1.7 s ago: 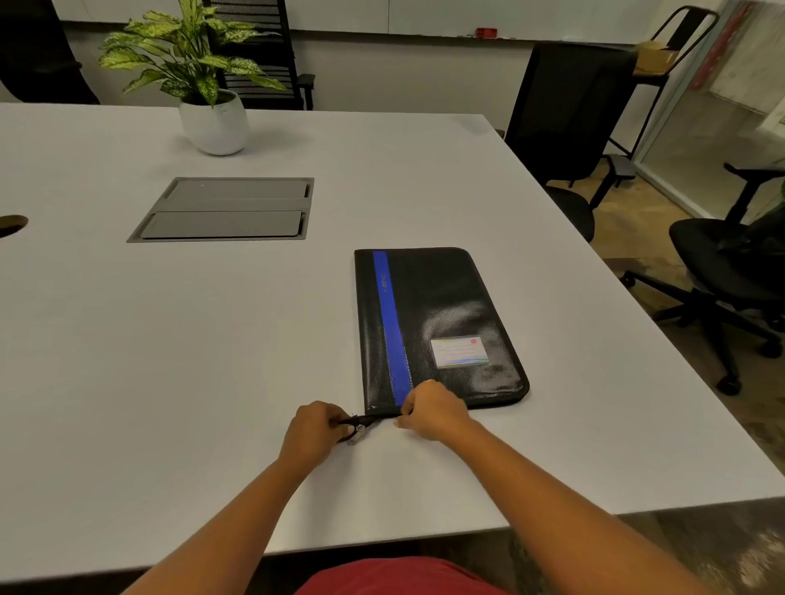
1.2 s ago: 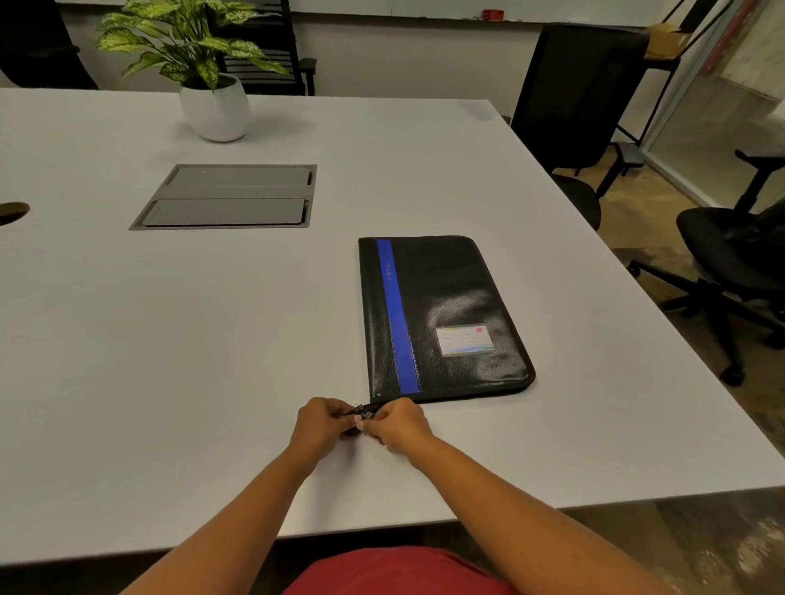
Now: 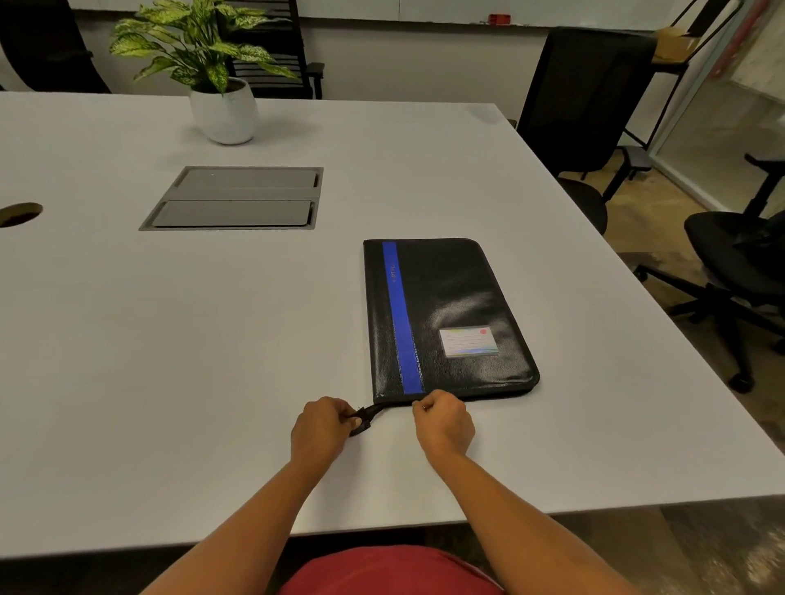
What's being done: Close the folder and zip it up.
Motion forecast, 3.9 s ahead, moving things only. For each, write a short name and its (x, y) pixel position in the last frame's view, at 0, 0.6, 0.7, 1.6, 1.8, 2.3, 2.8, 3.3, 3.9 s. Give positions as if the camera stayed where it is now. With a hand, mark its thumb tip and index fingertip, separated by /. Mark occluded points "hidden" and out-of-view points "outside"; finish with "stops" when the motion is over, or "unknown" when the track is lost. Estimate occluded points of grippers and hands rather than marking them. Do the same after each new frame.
left hand: (354, 415)/(353, 412) (396, 409)/(391, 364) (414, 417)/(405, 366) (414, 412)/(403, 374) (418, 408)/(402, 375) (453, 385)/(431, 334) (459, 389)/(418, 342) (459, 391)/(417, 343) (501, 388)/(461, 328)
right hand: (418, 401)/(420, 408) (441, 398)/(444, 422) (441, 397)/(446, 419) (539, 391)/(538, 414) (536, 390)/(538, 413) (537, 385)/(539, 385) (535, 386)/(539, 389) (536, 375)/(532, 370) (522, 391)/(520, 387)

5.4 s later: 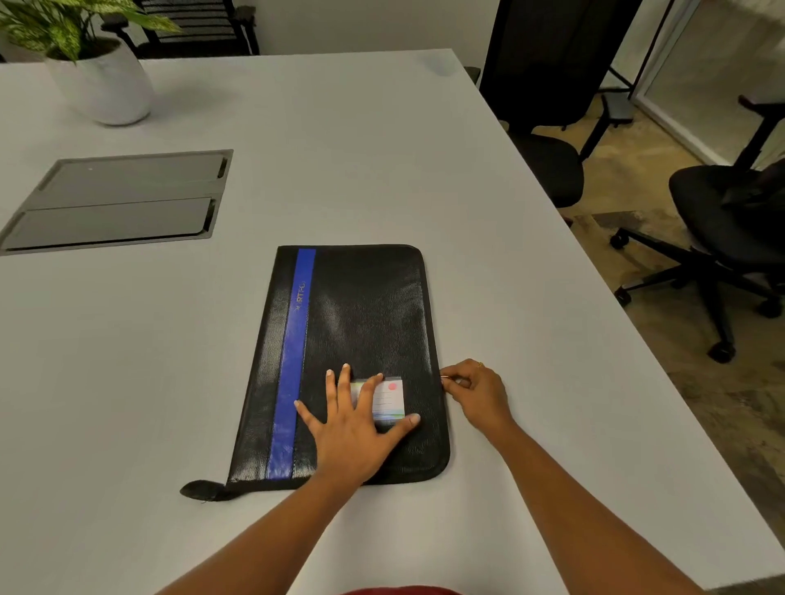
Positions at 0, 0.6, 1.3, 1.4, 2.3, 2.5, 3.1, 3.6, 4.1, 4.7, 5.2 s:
left hand: (423, 423)/(380, 369) (387, 375)/(370, 335) (386, 375)/(370, 337) (385, 375)/(370, 337) (344, 324)/(326, 303) (334, 321)/(317, 294) (333, 319)/(319, 298) (337, 315)/(319, 301) (318, 294)/(291, 272) stops
right hand: (442, 379)/(438, 372) (441, 371)/(437, 366) (436, 326)/(433, 323) (435, 318)/(433, 316) (429, 308)/(426, 310) (434, 310)/(431, 310) (430, 300)/(426, 297) (429, 296)/(424, 296) (429, 287)/(423, 289) (426, 249)/(420, 246) (425, 254)/(422, 253)

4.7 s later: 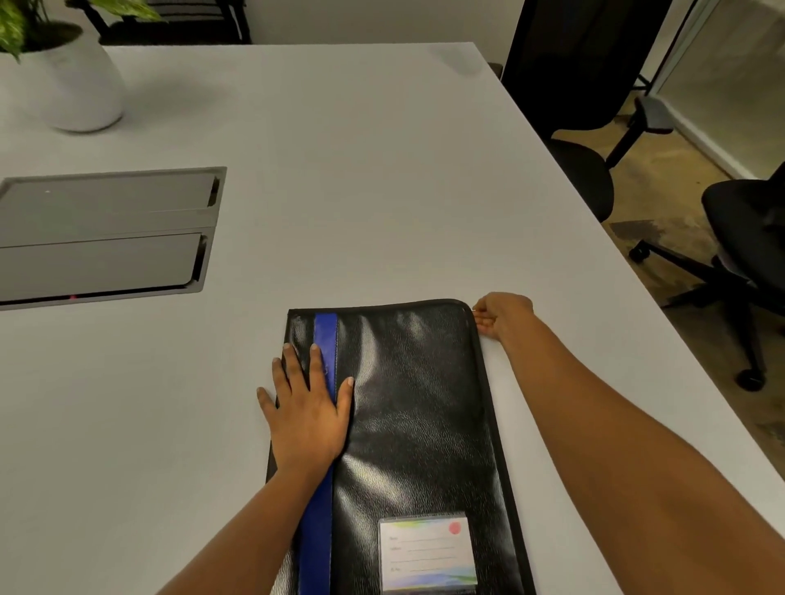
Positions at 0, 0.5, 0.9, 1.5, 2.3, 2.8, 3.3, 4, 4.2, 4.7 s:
black zip folder with blue stripe: (390, 458) (389, 459) (389, 458) (391, 462) (389, 458) (389, 455) (392, 455) (392, 456) (390, 460) (392, 475)
left hand: (346, 379)/(309, 346) (346, 381)/(311, 348) (346, 379)/(311, 346) (349, 379)/(313, 351) (347, 374)/(311, 356) (334, 369)/(309, 355) (320, 373)/(300, 344) (335, 384)/(306, 343) (333, 409)/(302, 368) (357, 526)/(317, 466)
right hand: (475, 311)/(469, 309) (471, 314)/(470, 315) (456, 291)/(455, 290) (420, 299)/(426, 298) (361, 295)/(362, 291) (313, 295)/(315, 288) (297, 294)/(302, 291) (329, 354)/(329, 323) (351, 391)/(356, 351) (396, 501)/(412, 442)

